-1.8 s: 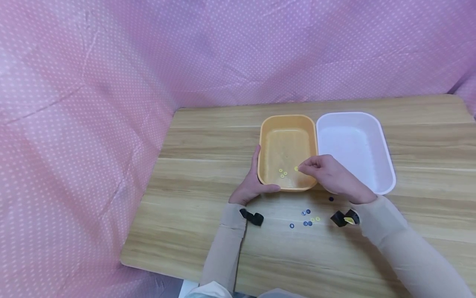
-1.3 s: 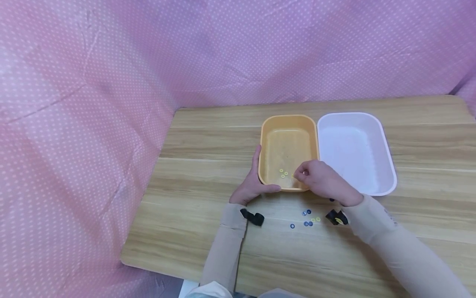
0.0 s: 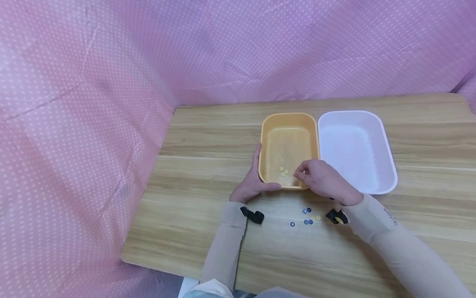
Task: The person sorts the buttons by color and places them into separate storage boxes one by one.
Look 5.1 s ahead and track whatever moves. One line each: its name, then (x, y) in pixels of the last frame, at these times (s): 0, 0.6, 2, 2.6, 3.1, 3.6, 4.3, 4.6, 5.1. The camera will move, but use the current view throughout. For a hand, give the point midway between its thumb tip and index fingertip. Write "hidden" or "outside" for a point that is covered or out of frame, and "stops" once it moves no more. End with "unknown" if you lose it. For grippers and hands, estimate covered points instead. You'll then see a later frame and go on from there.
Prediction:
right hand: (296, 177) (296, 177) (310, 185) (319, 211) (319, 221) (320, 222) stops

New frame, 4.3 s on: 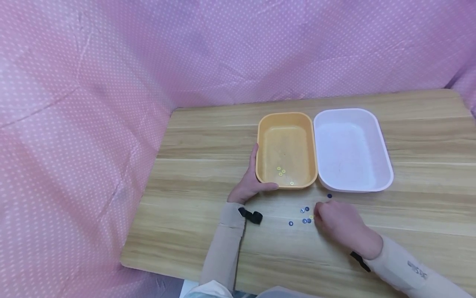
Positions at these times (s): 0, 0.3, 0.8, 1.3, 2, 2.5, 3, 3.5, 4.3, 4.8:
small yellow button: hidden (314, 214) (313, 214) (313, 214) hidden hidden (306, 196) (301, 187) (299, 179) (297, 177)
right hand: (319, 221) (319, 220) (321, 221) (322, 220) (324, 215) (321, 212) (312, 201) (305, 190) (303, 181) (301, 178)

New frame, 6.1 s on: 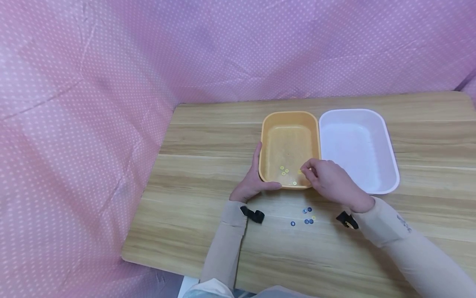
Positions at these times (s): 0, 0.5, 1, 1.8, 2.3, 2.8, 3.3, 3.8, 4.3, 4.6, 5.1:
right hand: (303, 172) (303, 173) (302, 173) (303, 177) (300, 179) (300, 179) (300, 179) (299, 178) (306, 182) (303, 206) (307, 218)

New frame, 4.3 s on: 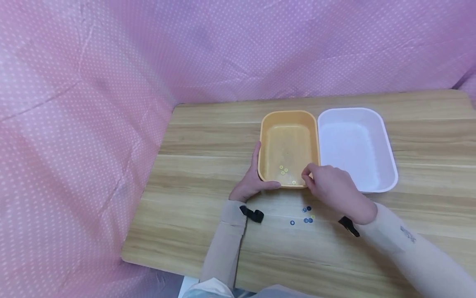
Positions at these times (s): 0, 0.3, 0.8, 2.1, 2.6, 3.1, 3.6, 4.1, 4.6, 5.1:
small dark blue button: (309, 209) (309, 209) (309, 209) (309, 209) (308, 210) hidden hidden hidden (311, 201) (322, 187)
right hand: (305, 181) (302, 206) (306, 217) (310, 215) (312, 216) (315, 214) (315, 213) (314, 212) (312, 205) unknown

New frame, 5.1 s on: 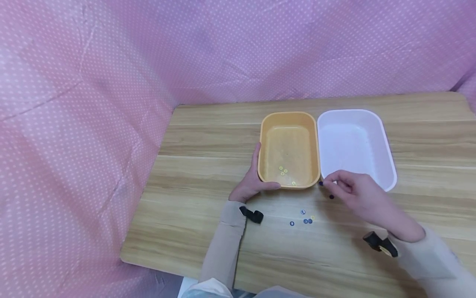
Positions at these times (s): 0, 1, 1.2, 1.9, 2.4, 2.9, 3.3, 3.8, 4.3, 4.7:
small dark blue button: (321, 187) (345, 158) (345, 156) (341, 159) (339, 162) (338, 165) (339, 170) stops

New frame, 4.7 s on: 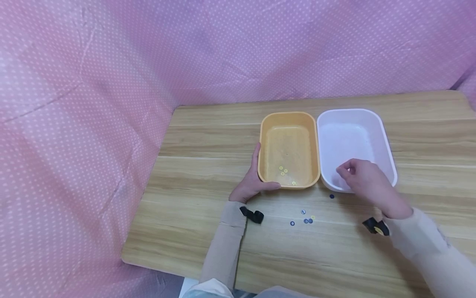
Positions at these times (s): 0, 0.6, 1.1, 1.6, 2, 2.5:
right hand: (338, 172) (335, 184) (326, 199) (312, 220) (311, 221) unknown

